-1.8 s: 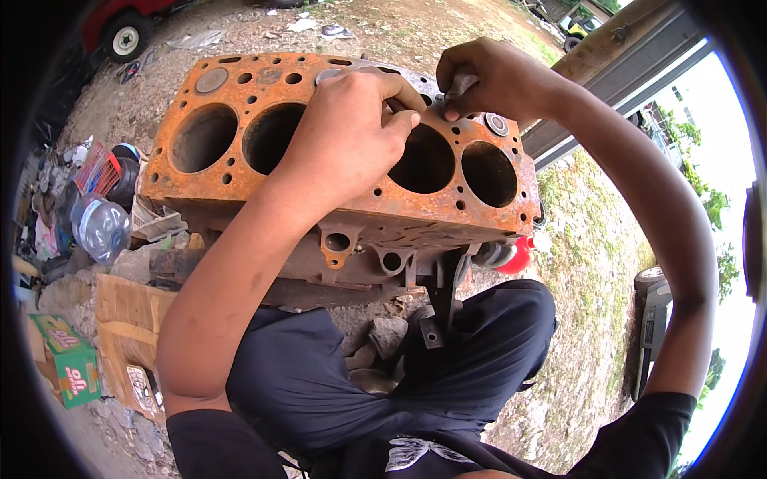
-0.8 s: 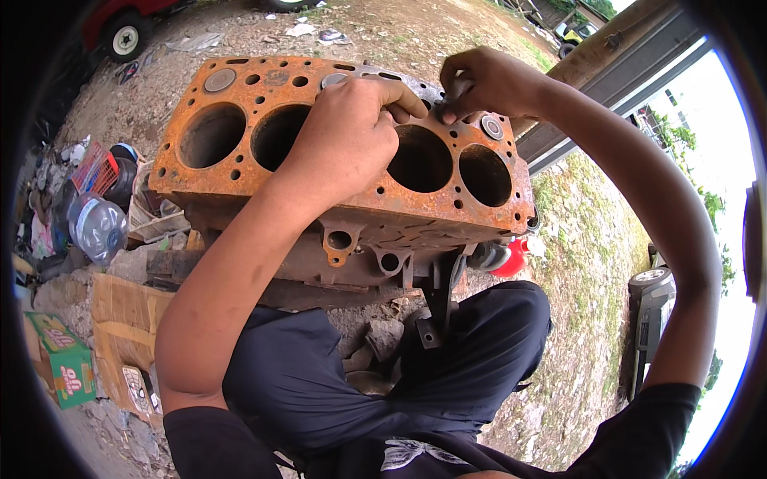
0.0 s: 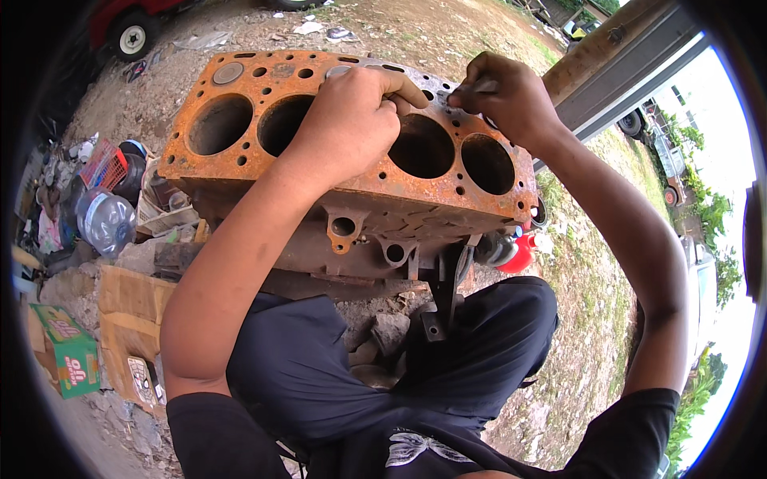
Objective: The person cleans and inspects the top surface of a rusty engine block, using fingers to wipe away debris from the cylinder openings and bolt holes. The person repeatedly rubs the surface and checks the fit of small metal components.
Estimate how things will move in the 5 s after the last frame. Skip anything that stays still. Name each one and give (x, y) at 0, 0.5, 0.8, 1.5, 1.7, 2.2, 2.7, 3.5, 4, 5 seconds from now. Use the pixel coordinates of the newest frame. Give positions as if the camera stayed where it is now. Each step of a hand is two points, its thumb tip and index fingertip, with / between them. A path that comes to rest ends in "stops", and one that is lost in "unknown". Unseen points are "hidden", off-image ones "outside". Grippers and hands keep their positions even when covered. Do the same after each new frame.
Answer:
folded piece of sandpaper: (479, 87) (477, 90) (489, 88) (476, 98) (479, 108) (480, 101) (470, 93) (456, 75) (555, 136) (503, 152)
left hand: (385, 107)/(413, 102) (388, 103)/(410, 101) (395, 108)/(412, 103) (405, 112)/(410, 106) (403, 109)/(409, 106) (404, 106)/(411, 103) (403, 107)/(412, 103) (401, 106)/(413, 102) (396, 116)/(405, 109) (459, 147)/(457, 131)
right hand: (451, 102)/(467, 87) (451, 104)/(461, 90) (458, 90)/(471, 83) (455, 112)/(464, 98) (460, 118)/(468, 106) (458, 114)/(460, 101) (451, 107)/(457, 97) (435, 90)/(448, 82) (529, 120)/(536, 115) (471, 154)/(473, 140)

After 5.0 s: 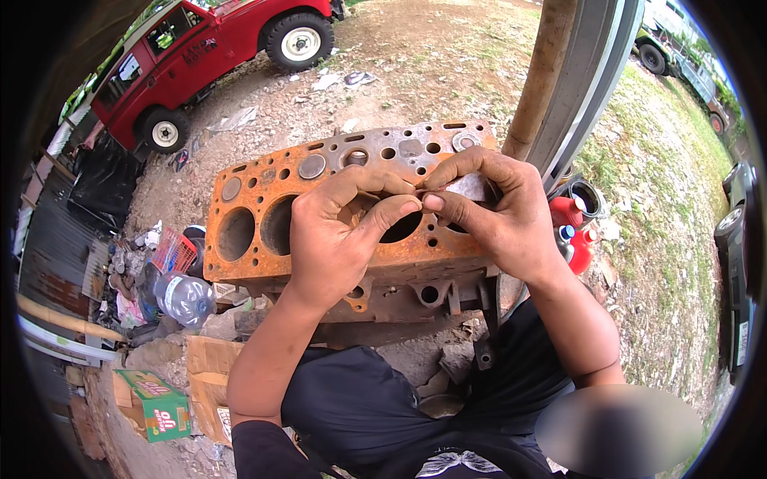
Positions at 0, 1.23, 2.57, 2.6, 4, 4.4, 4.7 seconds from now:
folded piece of sandpaper: (461, 188) (434, 130) (431, 132) (435, 132) (435, 128) (431, 122) (435, 120)
left hand: (410, 204)/(406, 188) (355, 162)/(358, 152) (342, 167)/(359, 152) (343, 168)/(359, 153) (340, 162)/(359, 147) (342, 161)/(361, 146) (349, 166)/(363, 146)
right hand: (427, 205)/(428, 187) (423, 148)/(418, 139) (419, 148)/(421, 133) (423, 150)/(422, 135) (423, 143)/(424, 129) (414, 144)/(423, 125) (422, 143)/(427, 125)

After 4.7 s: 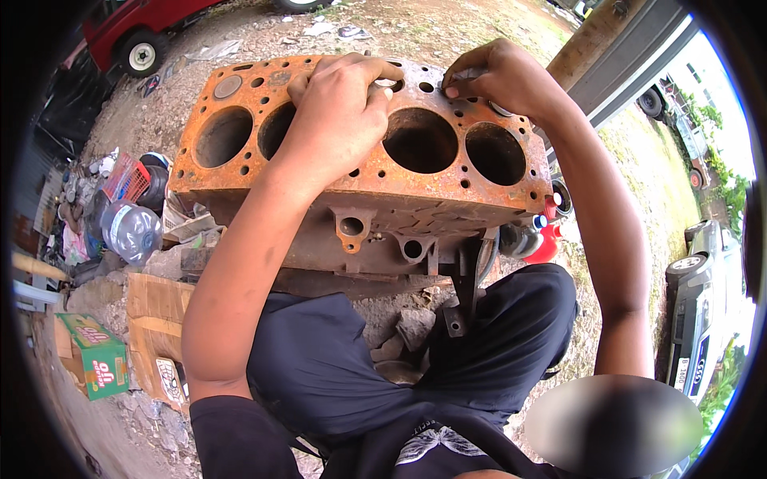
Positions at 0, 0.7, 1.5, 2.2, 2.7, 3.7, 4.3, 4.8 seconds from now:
folded piece of sandpaper: (465, 75) (460, 67) (452, 61) (465, 53) (473, 48) (466, 82) (469, 88) (455, 64)
left hand: (374, 89)/(391, 76) (375, 88)/(390, 75) (374, 87)/(390, 66) (367, 82)/(378, 49) (352, 82)/(361, 47) (359, 87)/(369, 54) (359, 91)/(371, 58) (352, 88)/(366, 60)
right hand: (447, 92)/(452, 78) (446, 90)/(440, 78) (444, 95)/(440, 69) (445, 98)/(443, 77) (445, 70)/(463, 54) (443, 92)/(453, 78) (442, 99)/(452, 87) (430, 79)/(443, 64)

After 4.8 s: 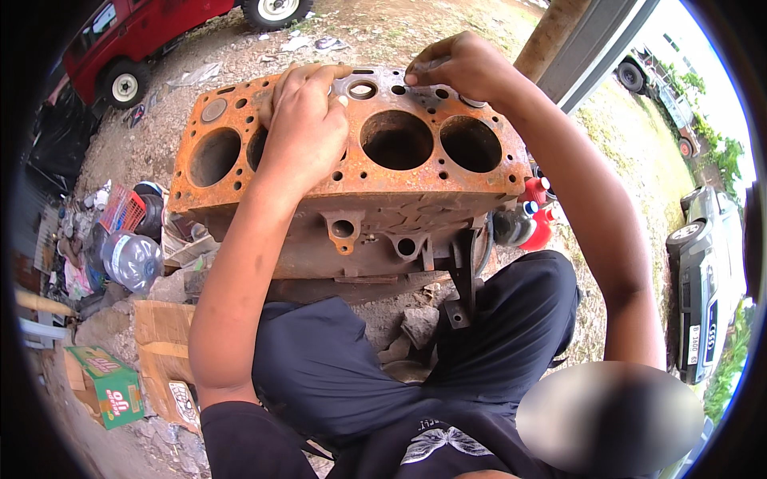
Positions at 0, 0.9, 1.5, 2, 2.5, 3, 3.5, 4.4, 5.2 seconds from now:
folded piece of sandpaper: (429, 66) (532, 95) (476, 136) (459, 142) (424, 170) (480, 104) (474, 99) (429, 113) (425, 132)
left hand: (333, 99)/(344, 71) (355, 116)/(353, 88) (403, 144)/(413, 115) (408, 153)/(407, 125) (391, 149)/(398, 136) (386, 151)/(390, 140) (353, 122)/(355, 113) (377, 107)/(365, 99) (388, 88)/(363, 80)
right hand: (406, 82)/(418, 67) (536, 93)/(535, 82) (459, 151)/(468, 102) (452, 156)/(451, 122) (455, 187)/(442, 167) (499, 127)/(494, 107) (489, 125)/(480, 103) (461, 137)/(427, 115) (442, 146)/(433, 140)

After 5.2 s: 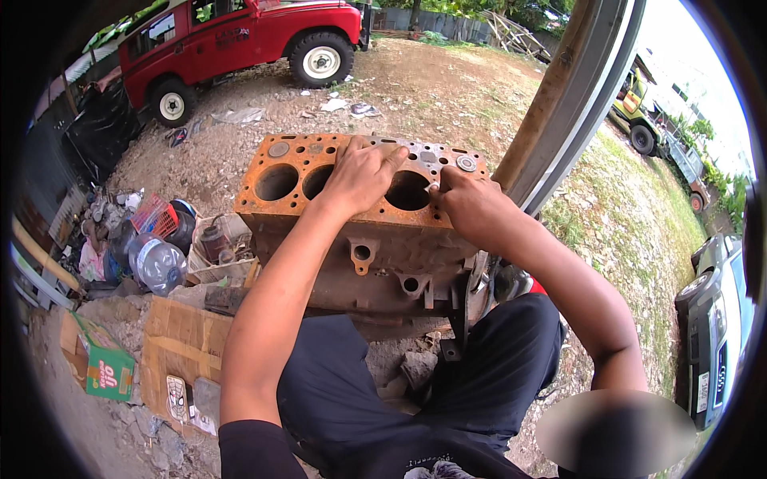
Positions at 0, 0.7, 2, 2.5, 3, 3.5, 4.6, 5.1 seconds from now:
left hand: (408, 153)/(391, 146) (415, 151)/(397, 155) (416, 151)/(392, 168) (412, 152)/(393, 169) (409, 158)/(397, 157) (400, 148)/(394, 147) (368, 139)/(365, 149) (375, 131)/(370, 150)
right hand: (443, 198)/(439, 195) (472, 172)/(455, 153) (446, 199)/(446, 184) (457, 195)/(443, 175) (453, 185)/(442, 177) (444, 203)/(440, 187) (448, 181)/(428, 171) (422, 166)/(409, 164)

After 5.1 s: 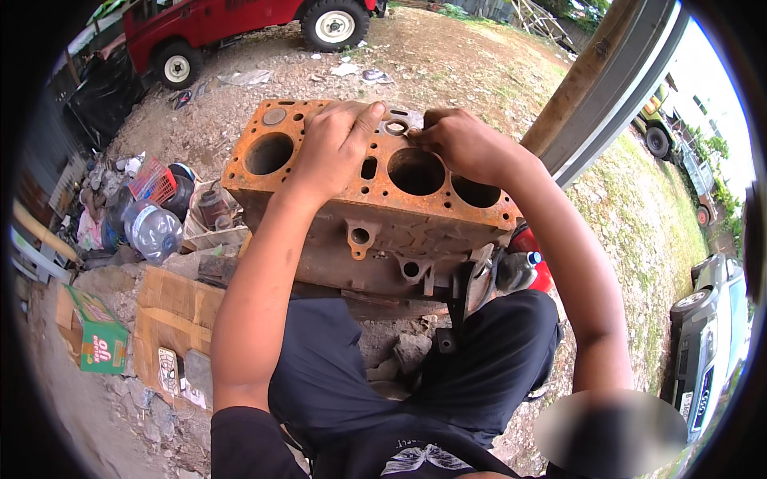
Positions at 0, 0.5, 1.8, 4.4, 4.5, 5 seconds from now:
left hand: (380, 103)/(373, 123) (381, 107)/(367, 131) (365, 116)/(356, 132) (418, 147)/(426, 140) (425, 160)/(425, 146) (431, 155)/(426, 143)
right hand: (430, 145)/(416, 141) (427, 140)/(415, 132) (416, 136)/(401, 131) (529, 126)/(518, 113) (523, 131)/(514, 117) (515, 136)/(508, 119)

